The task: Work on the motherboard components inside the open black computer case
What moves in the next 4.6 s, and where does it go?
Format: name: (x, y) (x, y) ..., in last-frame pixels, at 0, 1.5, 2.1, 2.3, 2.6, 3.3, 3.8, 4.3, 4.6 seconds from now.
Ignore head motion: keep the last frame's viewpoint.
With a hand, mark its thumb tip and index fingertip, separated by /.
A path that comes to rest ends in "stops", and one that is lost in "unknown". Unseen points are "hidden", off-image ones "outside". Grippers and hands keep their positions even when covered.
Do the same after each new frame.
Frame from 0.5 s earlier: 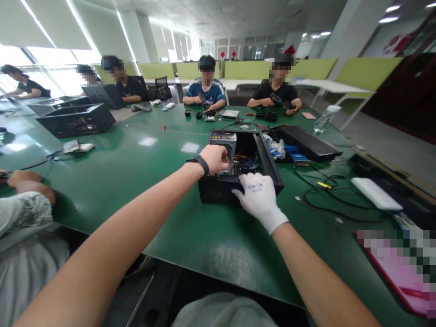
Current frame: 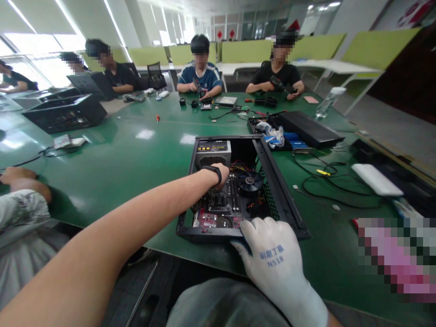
open black computer case: (238, 189) (239, 188) (231, 162) (228, 141) (224, 130) (227, 143) (235, 178) (240, 190) (241, 190)
small square CPU chip: hidden hidden (220, 150) (210, 139) (203, 148) (198, 144) hidden hidden hidden
left hand: (218, 191)/(220, 180) (216, 194)/(221, 183) (220, 155)/(216, 149) (213, 146)/(206, 140) (205, 154)/(199, 149) (199, 151)/(193, 145) (220, 180)/(218, 172) (219, 192)/(221, 180) (217, 195)/(221, 182)
right hand: (238, 240)/(245, 233) (238, 239)/(245, 232) (226, 186)/(236, 181) (223, 156)/(231, 150) (223, 139)/(229, 132) (222, 160)/(231, 153) (235, 220)/(244, 215) (242, 245)/(250, 242) (242, 246)/(248, 241)

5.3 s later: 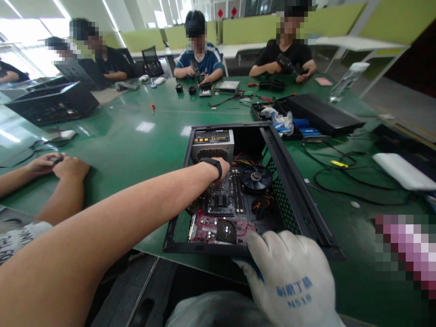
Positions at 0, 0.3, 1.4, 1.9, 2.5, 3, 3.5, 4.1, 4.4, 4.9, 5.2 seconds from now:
open black computer case: (243, 189) (243, 189) (243, 186) (243, 186) (243, 187) (242, 187) (235, 143) (227, 113) (227, 113) (230, 143) (234, 170)
small square CPU chip: hidden hidden hidden hidden hidden hidden (222, 125) (195, 144) (188, 139) (215, 132) hidden
left hand: (215, 190)/(220, 178) (214, 192)/(221, 180) (216, 191)/(220, 177) (217, 191)/(221, 178) (216, 191)/(221, 177) (227, 186)/(224, 175) (221, 132)/(217, 126) (197, 153)/(193, 146) (190, 149)/(187, 143) (213, 139)/(210, 132) (219, 177)/(218, 165)
right hand: (249, 255)/(251, 246) (247, 254)/(251, 247) (246, 254)/(250, 241) (244, 256)/(251, 245) (244, 255)/(252, 248) (242, 255)/(251, 243) (230, 168)/(243, 162) (227, 122)/(233, 114) (224, 128)/(232, 120) (224, 173)/(235, 165) (233, 221)/(243, 215)

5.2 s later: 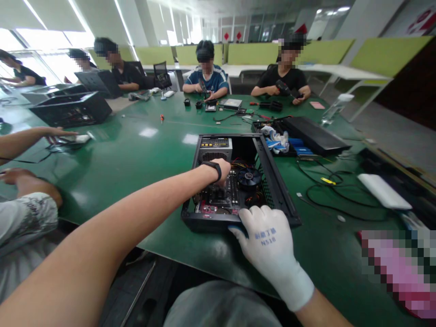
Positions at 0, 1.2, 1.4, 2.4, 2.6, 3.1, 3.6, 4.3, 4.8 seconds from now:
right hand: (235, 226)/(244, 221) (241, 240)/(247, 236) (240, 240)/(246, 235) (231, 238)/(235, 225) (232, 239)/(234, 221) (233, 238)/(234, 221) (233, 239)/(233, 221) (233, 238)/(234, 222) (232, 238)/(234, 224)

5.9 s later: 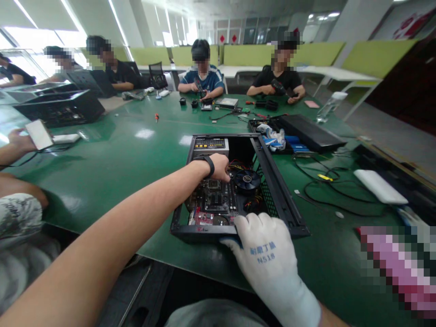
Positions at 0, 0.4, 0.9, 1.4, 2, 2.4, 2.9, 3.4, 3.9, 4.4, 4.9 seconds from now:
open black computer case: (234, 188) (230, 159) (222, 127) (226, 134) (231, 179) (232, 189) stops
small square CPU chip: hidden (221, 136) (198, 156) (189, 145) hidden hidden hidden hidden hidden hidden hidden
left hand: (228, 180)/(225, 173) (222, 143)/(219, 138) (201, 163)/(199, 156) (192, 154)/(189, 146) (219, 178)/(217, 171) (211, 192)/(214, 181) stops
right hand: (230, 239)/(241, 231) (222, 182)/(234, 175) (221, 136)/(227, 129) (220, 148)/(227, 141) (228, 218)/(236, 212) (231, 246)/(238, 239) stops

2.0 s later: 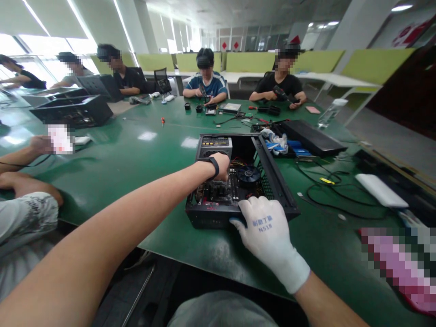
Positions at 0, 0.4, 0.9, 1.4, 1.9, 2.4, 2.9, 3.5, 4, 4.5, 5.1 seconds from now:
open black computer case: (239, 181) (240, 190) (240, 189) (241, 191) (242, 190) (242, 191) (242, 190) (242, 190) (240, 189) (233, 145) (229, 128)
small square CPU chip: hidden hidden hidden hidden hidden hidden hidden hidden (235, 172) (210, 146) (193, 178)
left hand: (226, 180)/(224, 173) (218, 193)/(220, 183) (217, 194)/(220, 182) (218, 194)/(219, 183) (216, 195)/(219, 183) (218, 194)/(219, 183) (218, 194)/(220, 184) (217, 195)/(219, 185) (235, 178)/(232, 172) (213, 155)/(209, 150) (195, 185)/(195, 179)
right hand: (236, 217)/(244, 212) (240, 242)/(247, 236) (239, 242)/(246, 234) (241, 242)/(249, 238) (240, 241)/(249, 235) (241, 240)/(249, 235) (241, 241)/(249, 235) (241, 241)/(250, 235) (241, 237)/(247, 230) (229, 158)/(236, 152) (228, 135)/(231, 129)

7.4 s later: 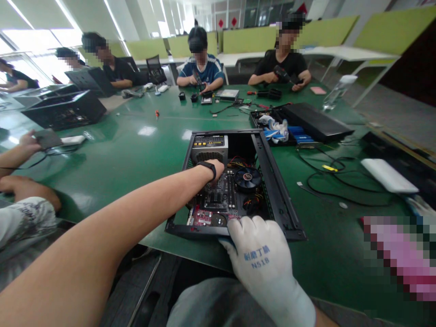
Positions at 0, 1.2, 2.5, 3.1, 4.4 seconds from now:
open black computer case: (232, 185) (232, 185) (229, 130) (228, 119) (236, 181)
small square CPU chip: hidden hidden (196, 146) (184, 168) hidden
left hand: (213, 189)/(217, 175) (212, 188)/(215, 177) (201, 153)/(197, 147) (189, 174)/(187, 166) (216, 184)/(217, 172)
right hand: (227, 239)/(235, 234) (227, 239)/(234, 232) (228, 143)/(236, 136) (226, 128)/(231, 120) (239, 231)/(243, 223)

